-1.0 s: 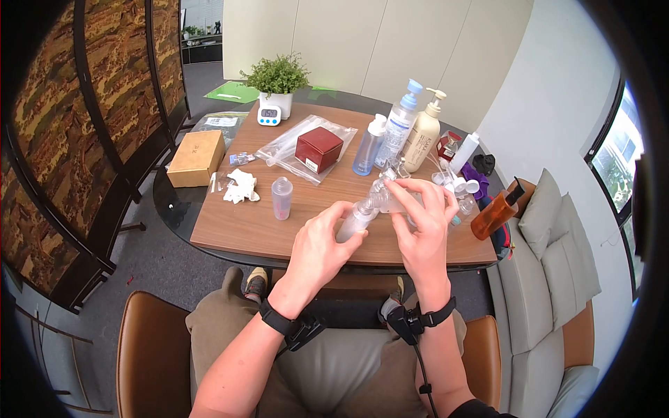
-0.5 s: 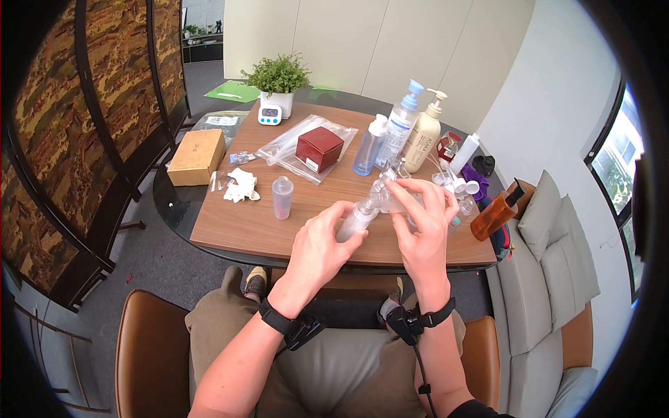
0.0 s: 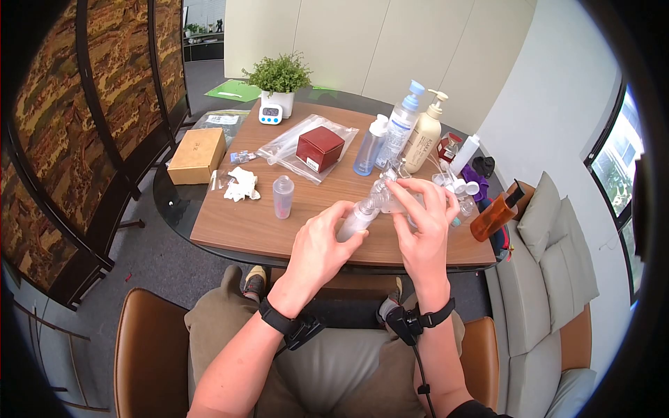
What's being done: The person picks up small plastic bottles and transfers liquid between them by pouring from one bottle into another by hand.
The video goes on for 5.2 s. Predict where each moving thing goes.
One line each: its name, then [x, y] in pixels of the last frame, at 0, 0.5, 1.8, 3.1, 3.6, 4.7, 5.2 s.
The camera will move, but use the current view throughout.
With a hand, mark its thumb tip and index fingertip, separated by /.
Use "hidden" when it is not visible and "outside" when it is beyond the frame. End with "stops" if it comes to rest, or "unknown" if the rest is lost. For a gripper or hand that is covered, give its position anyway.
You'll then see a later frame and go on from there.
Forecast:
clear plastic bottle: [401, 200] [402, 198] [404, 197] [410, 194] [411, 192] [406, 186] [401, 187]
right hand: [397, 212]/[389, 184] [398, 213]/[388, 183] [400, 212]/[388, 184] [405, 211]/[385, 185] [407, 209]/[381, 184] [402, 204]/[376, 182] [404, 202]/[375, 183]

